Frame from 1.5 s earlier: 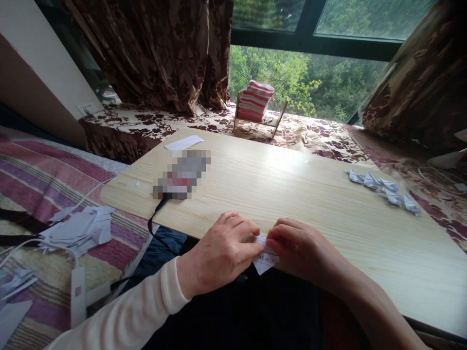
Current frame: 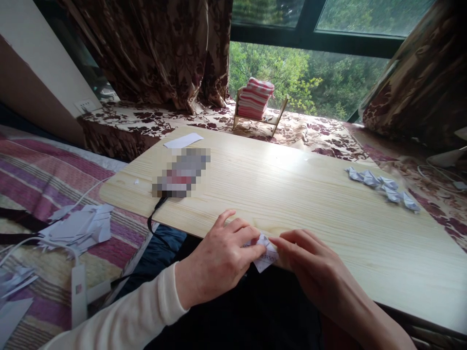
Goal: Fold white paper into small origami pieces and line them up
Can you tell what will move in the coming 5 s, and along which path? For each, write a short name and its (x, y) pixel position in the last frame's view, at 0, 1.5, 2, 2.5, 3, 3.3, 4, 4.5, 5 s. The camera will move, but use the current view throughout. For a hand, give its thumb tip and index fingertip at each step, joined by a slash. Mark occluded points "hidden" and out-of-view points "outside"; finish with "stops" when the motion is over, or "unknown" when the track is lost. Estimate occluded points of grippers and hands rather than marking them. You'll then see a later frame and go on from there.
small folded white paper: (265, 254) (261, 258) (262, 260) (262, 238) (266, 207) (265, 215) (270, 220) stops
left hand: (254, 252)/(268, 250) (255, 247)/(258, 249) (251, 255)/(253, 253) (263, 229)/(264, 228) (272, 209)/(269, 225) (273, 216)/(266, 235) (274, 221)/(269, 239) (271, 221)/(267, 240) (270, 220)/(264, 239)
right hand: (291, 250)/(264, 240) (265, 253)/(270, 254) (277, 280)/(275, 292) (277, 239)/(282, 256) (279, 223)/(276, 212) (274, 228)/(275, 219) (276, 231)/(276, 227) (280, 237)/(276, 232) (281, 240)/(272, 234)

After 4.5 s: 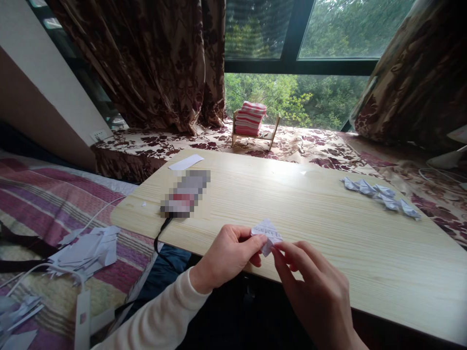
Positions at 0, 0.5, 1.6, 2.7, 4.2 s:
small folded white paper: (266, 236) (266, 236) (265, 237) (263, 244) (261, 245)
left hand: (269, 237)/(266, 256) (268, 236)/(264, 255) (269, 238)/(266, 256) (273, 246)/(270, 259) (270, 237)/(273, 249)
right hand: (279, 253)/(275, 248) (280, 256)/(270, 250) (285, 255)/(274, 250) (275, 243)/(274, 260) (276, 247)/(268, 248)

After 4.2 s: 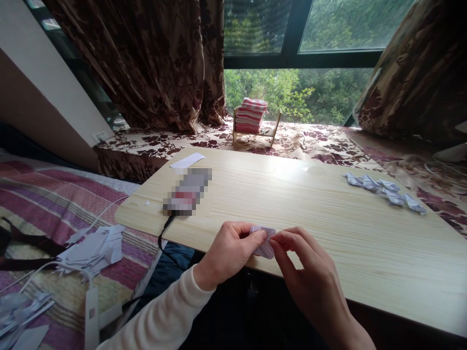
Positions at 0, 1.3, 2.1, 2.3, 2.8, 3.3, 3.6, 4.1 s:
small folded white paper: (263, 241) (265, 245) (264, 244) (263, 245) (264, 252) (263, 246) (264, 244) (262, 233)
left hand: (272, 233)/(276, 244) (268, 240)/(266, 253) (270, 241)/(266, 254) (274, 241)/(269, 256) (264, 231)/(252, 255) (272, 240)/(269, 257) (271, 240)/(269, 257) (268, 231)/(270, 244)
right hand: (278, 242)/(271, 243) (272, 233)/(273, 245) (271, 232)/(273, 246) (267, 233)/(268, 246) (267, 234)/(268, 250) (266, 234)/(265, 246) (265, 229)/(267, 245) (272, 225)/(271, 239)

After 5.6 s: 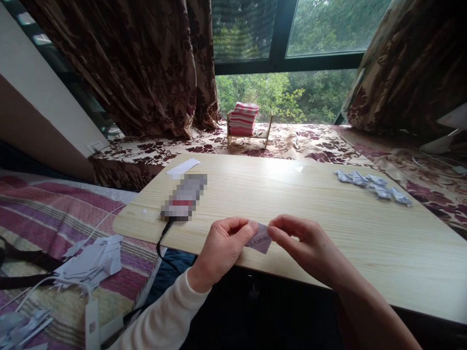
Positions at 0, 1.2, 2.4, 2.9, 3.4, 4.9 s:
left hand: (260, 225)/(262, 235) (265, 241)/(267, 251) (264, 243)/(266, 251) (261, 243)/(261, 255) (264, 240)/(266, 248) (260, 242)/(245, 255)
right hand: (267, 228)/(268, 240) (275, 243)/(268, 227) (268, 242)/(266, 243) (278, 244)/(265, 245) (279, 246)/(263, 243) (268, 238)/(268, 251)

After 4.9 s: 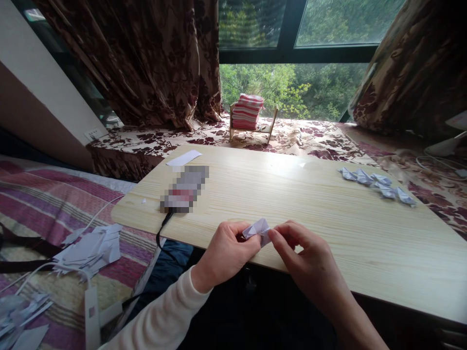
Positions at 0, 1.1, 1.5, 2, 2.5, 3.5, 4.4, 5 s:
small folded white paper: (258, 232) (258, 233) (250, 219) (250, 222) (251, 222) (253, 225) (255, 231) (260, 231)
left hand: (263, 236)/(247, 248) (268, 232)/(263, 249) (259, 214)/(257, 215) (259, 216)/(261, 217) (258, 215)/(262, 217) (258, 214)/(263, 220) (263, 222)/(268, 229) (267, 227)/(268, 241)
right hand: (272, 232)/(270, 245) (270, 224)/(268, 236) (266, 235)/(271, 219) (264, 237)/(262, 222) (263, 239)/(261, 224) (267, 233)/(260, 232) (268, 225)/(265, 228) (275, 218)/(269, 226)

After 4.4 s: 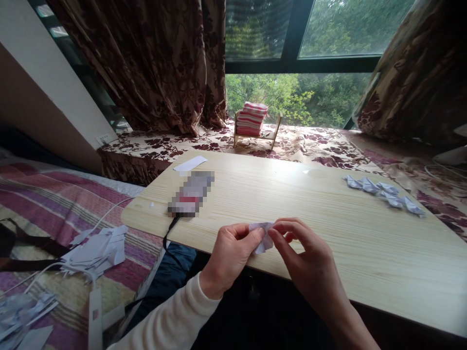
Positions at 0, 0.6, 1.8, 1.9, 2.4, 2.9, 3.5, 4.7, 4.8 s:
small folded white paper: (261, 237) (266, 238) (268, 246) (270, 246) (267, 237) (268, 244) (273, 243) (274, 246) (271, 247)
left hand: (269, 229)/(273, 236) (273, 233)/(274, 247) (275, 240)/(273, 257) (274, 239)/(274, 257) (273, 235)/(273, 247) (276, 239)/(275, 254) (279, 245)/(279, 256) (277, 246)/(278, 262) (279, 246)/(280, 262)
right hand: (273, 232)/(271, 235) (281, 225)/(275, 232) (270, 231)/(270, 244) (270, 231)/(270, 244) (277, 229)/(276, 244) (274, 231)/(269, 241) (275, 228)/(275, 244) (277, 228)/(275, 245) (275, 232)/(272, 247)

